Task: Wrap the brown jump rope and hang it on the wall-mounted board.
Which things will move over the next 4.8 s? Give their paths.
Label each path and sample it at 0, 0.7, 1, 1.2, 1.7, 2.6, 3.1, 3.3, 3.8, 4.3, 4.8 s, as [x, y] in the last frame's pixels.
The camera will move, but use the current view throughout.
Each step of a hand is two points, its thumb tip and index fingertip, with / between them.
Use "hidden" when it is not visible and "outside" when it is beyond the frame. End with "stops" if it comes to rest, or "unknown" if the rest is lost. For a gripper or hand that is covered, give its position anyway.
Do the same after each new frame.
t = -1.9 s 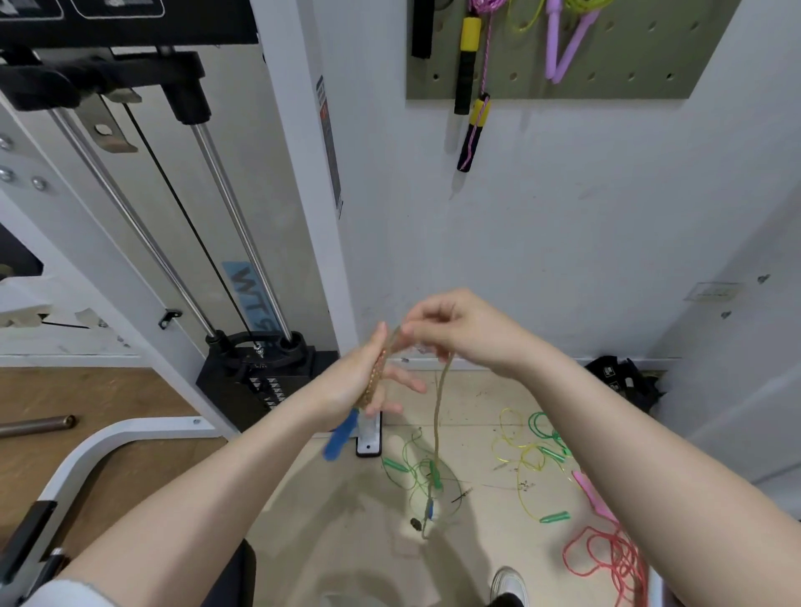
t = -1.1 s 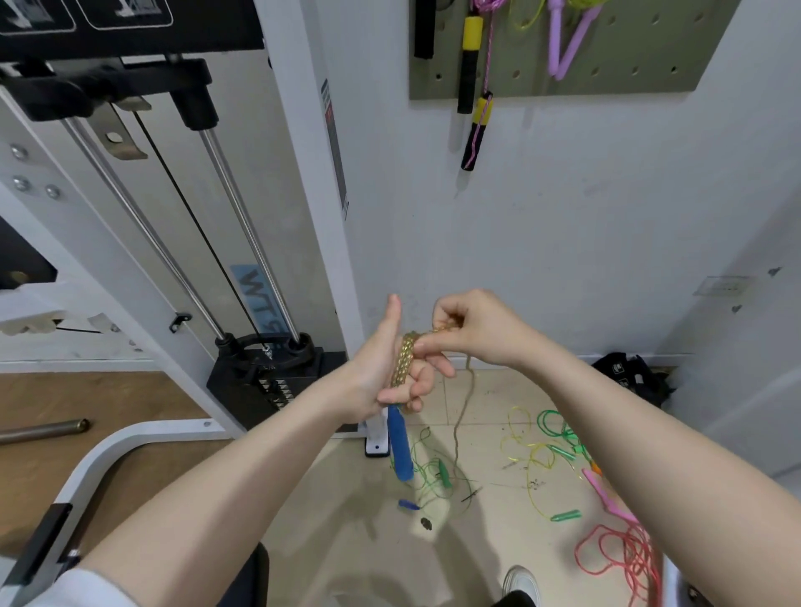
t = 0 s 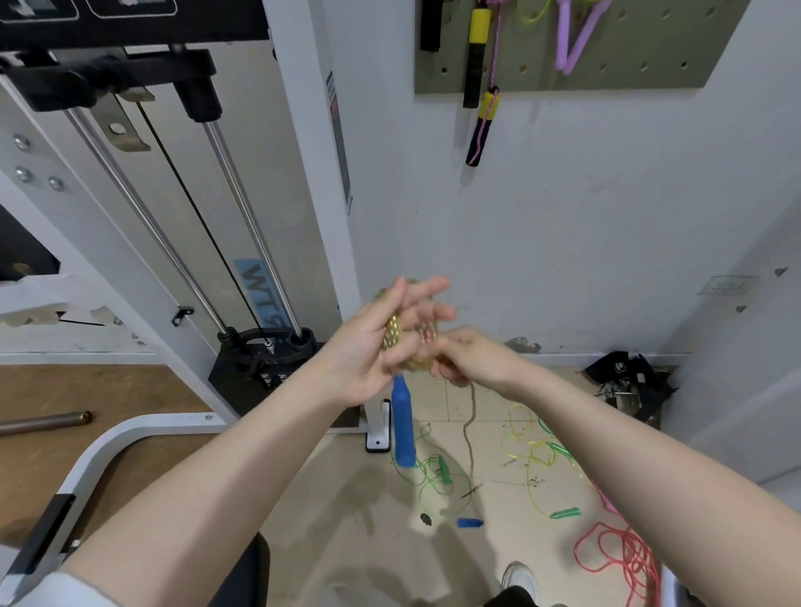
brown jump rope with blue handles: [400, 338] [402, 372] [357, 333] [376, 372] [370, 329] [394, 357] [394, 367] [405, 356] [437, 331] [404, 353] [403, 357]
left hand: [405, 274]/[455, 287] [420, 312]/[480, 357] [352, 279]/[372, 289] [391, 328]/[402, 356] [351, 271]/[388, 265] [395, 296]/[434, 325] [395, 312]/[388, 358] [410, 303]/[420, 345] [423, 297]/[430, 318] [386, 315]/[398, 325] [388, 318]/[401, 337]
right hand: [422, 337]/[432, 372] [415, 333]/[420, 348] [401, 400]/[403, 412] [410, 340]/[413, 356] [396, 366]/[406, 391] [398, 358]/[406, 382] [394, 348]/[386, 364] [406, 334]/[398, 356] [447, 313]/[437, 332] [471, 307]/[470, 314] [435, 313]/[427, 313]

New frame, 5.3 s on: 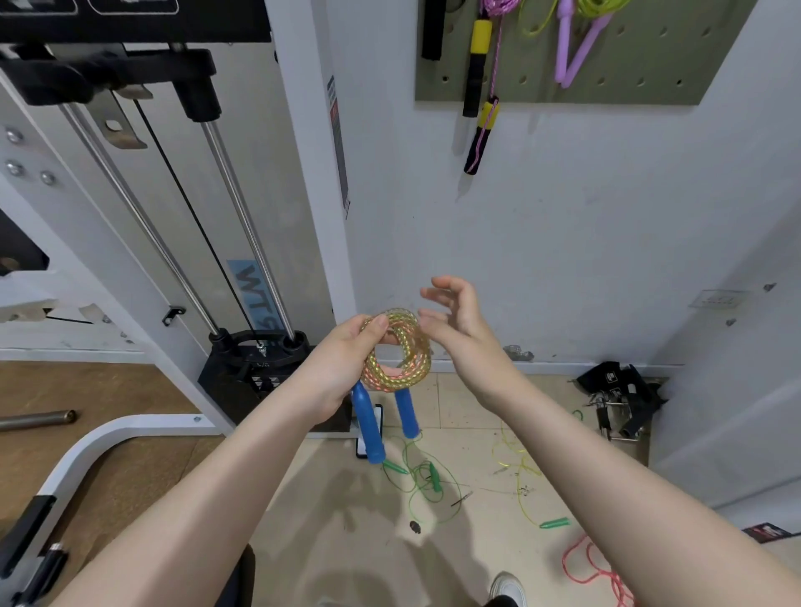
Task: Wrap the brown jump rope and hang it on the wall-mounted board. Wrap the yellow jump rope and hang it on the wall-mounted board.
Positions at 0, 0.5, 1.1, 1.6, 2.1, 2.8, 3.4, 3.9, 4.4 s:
brown jump rope with blue handles: [396, 354] [424, 298] [513, 184] [596, 81] outside outside [727, 17] stops
left hand: [384, 312]/[401, 326] [413, 259]/[421, 285] [511, 151]/[512, 166] [587, 71]/[587, 66] [702, 6]/outside outside outside [615, 162]/[618, 148] [524, 356]/[522, 353]
right hand: [413, 315]/[427, 279] [444, 277]/[438, 317] [509, 158]/[505, 146] [595, 62]/[592, 59] outside outside outside [637, 181]/[626, 178] [579, 390]/[575, 396]

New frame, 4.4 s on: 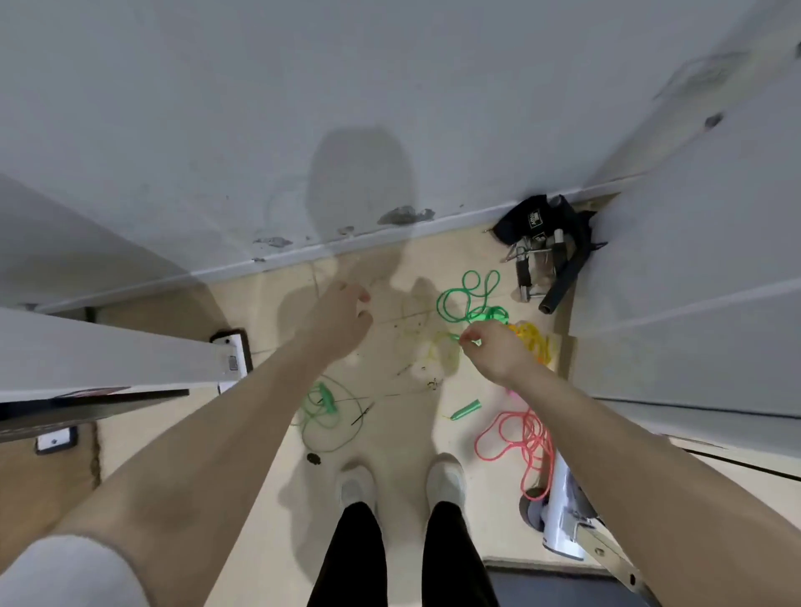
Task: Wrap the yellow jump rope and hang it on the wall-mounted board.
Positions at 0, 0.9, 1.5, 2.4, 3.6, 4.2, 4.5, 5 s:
yellow jump rope with green handles: [433, 358] [437, 359] [432, 360] [361, 124] outside outside outside hidden
left hand: [364, 310]/[367, 295] [409, 405]/[413, 402] [437, 333]/[444, 352] unknown
right hand: [467, 341]/[463, 346] [465, 417]/[459, 405] [425, 367]/[430, 360] [338, 155]/[330, 166] unknown

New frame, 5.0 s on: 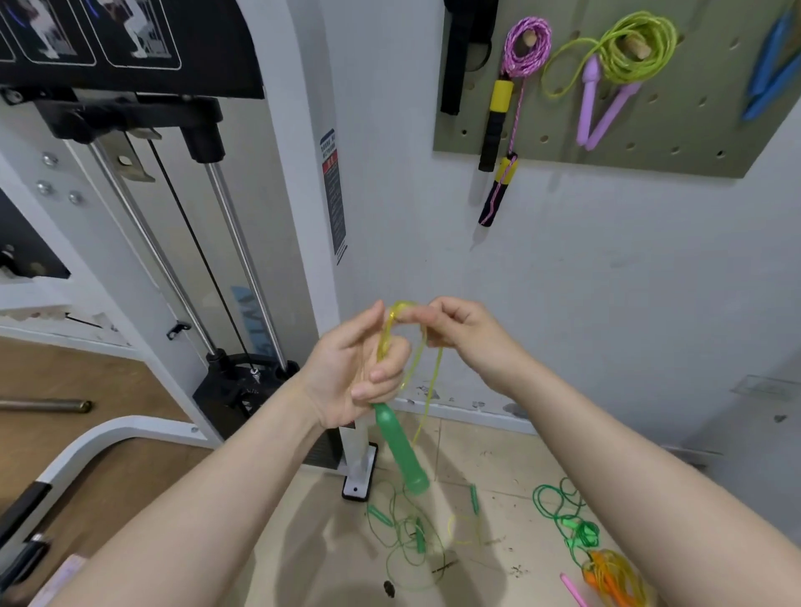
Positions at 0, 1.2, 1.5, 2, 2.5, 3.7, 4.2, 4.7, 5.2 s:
yellow jump rope with green handles: [390, 353] [330, 392] [359, 378] [348, 398] [324, 366] [339, 336] [351, 395] [319, 368] [312, 340]
left hand: [395, 303]/[442, 318] [330, 329]/[359, 352] [326, 309]/[437, 352] [349, 331]/[394, 404] [309, 301]/[330, 323] [318, 272]/[393, 300] [357, 325]/[413, 403] [315, 309]/[354, 350] [292, 282]/[334, 305]
right hand: [416, 315]/[421, 329] [368, 406]/[381, 409] [392, 336]/[406, 352] [373, 358]/[383, 364] [376, 425]/[378, 418] [384, 376]/[383, 399] [383, 330]/[391, 340] [344, 363]/[350, 373] [344, 397]/[335, 406]

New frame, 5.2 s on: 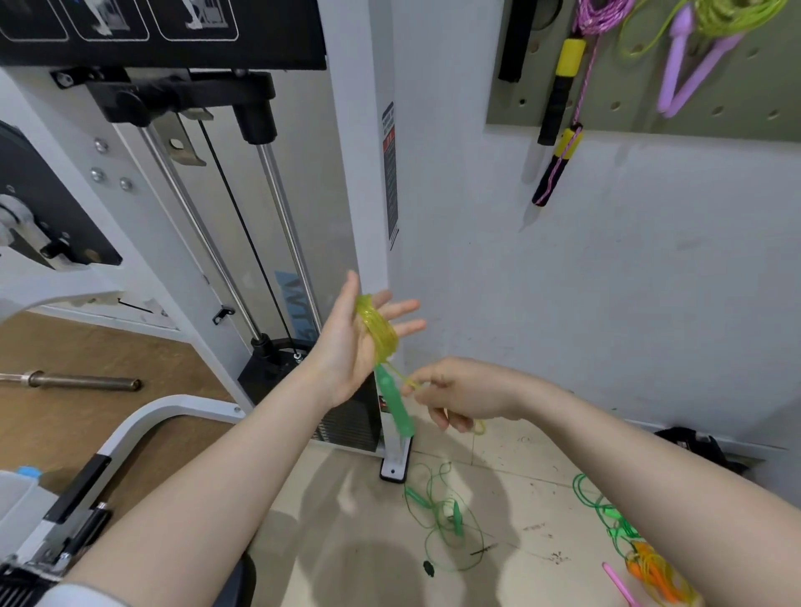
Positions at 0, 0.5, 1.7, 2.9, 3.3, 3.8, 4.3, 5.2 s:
yellow jump rope with green handles: [378, 333] [401, 354] [406, 393] [417, 364] [410, 353] [419, 351] [440, 358] [441, 330]
left hand: [359, 272]/[396, 294] [371, 271]/[469, 348] [459, 364]/[435, 408] [416, 329]/[429, 341] [406, 321]/[418, 328] [418, 323]/[439, 318] [429, 326]/[442, 337] [439, 299]/[445, 314]
right hand: [414, 393]/[403, 402] [421, 344]/[428, 368] [415, 405]/[417, 375] [442, 379]/[422, 387] [447, 358]/[428, 347] [433, 349]/[420, 343] [450, 316]/[426, 309] [467, 294]/[454, 288]

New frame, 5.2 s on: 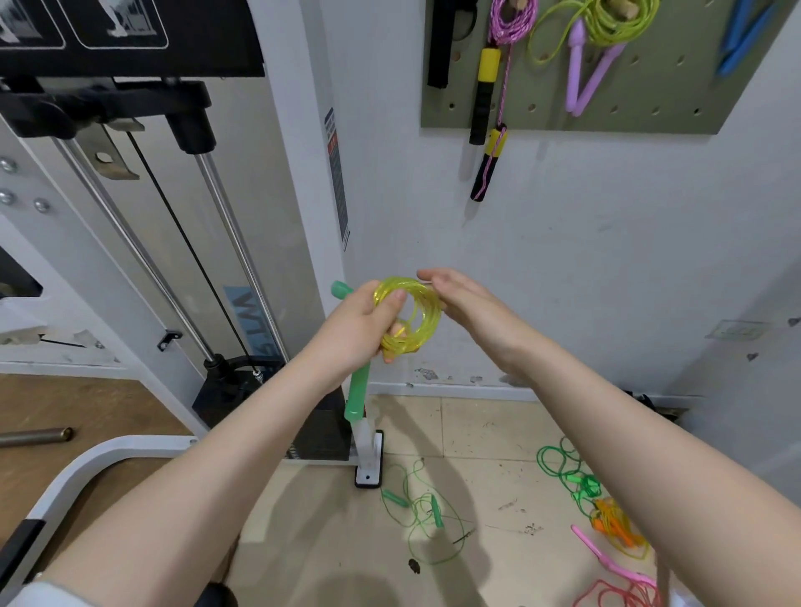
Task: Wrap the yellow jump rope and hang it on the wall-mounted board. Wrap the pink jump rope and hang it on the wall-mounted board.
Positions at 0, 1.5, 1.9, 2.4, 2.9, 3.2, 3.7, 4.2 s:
yellow jump rope with green handles: [405, 315] [548, 161] [662, 79] outside outside outside outside hidden
left hand: [400, 288]/[407, 301] [537, 149]/[539, 165] [648, 74]/[634, 89] outside outside outside [759, 24]/outside [587, 276]/[586, 270]
right hand: [425, 280]/[412, 277] [556, 141]/[540, 132] [666, 87]/[663, 77] outside outside outside outside [611, 295]/[606, 318]

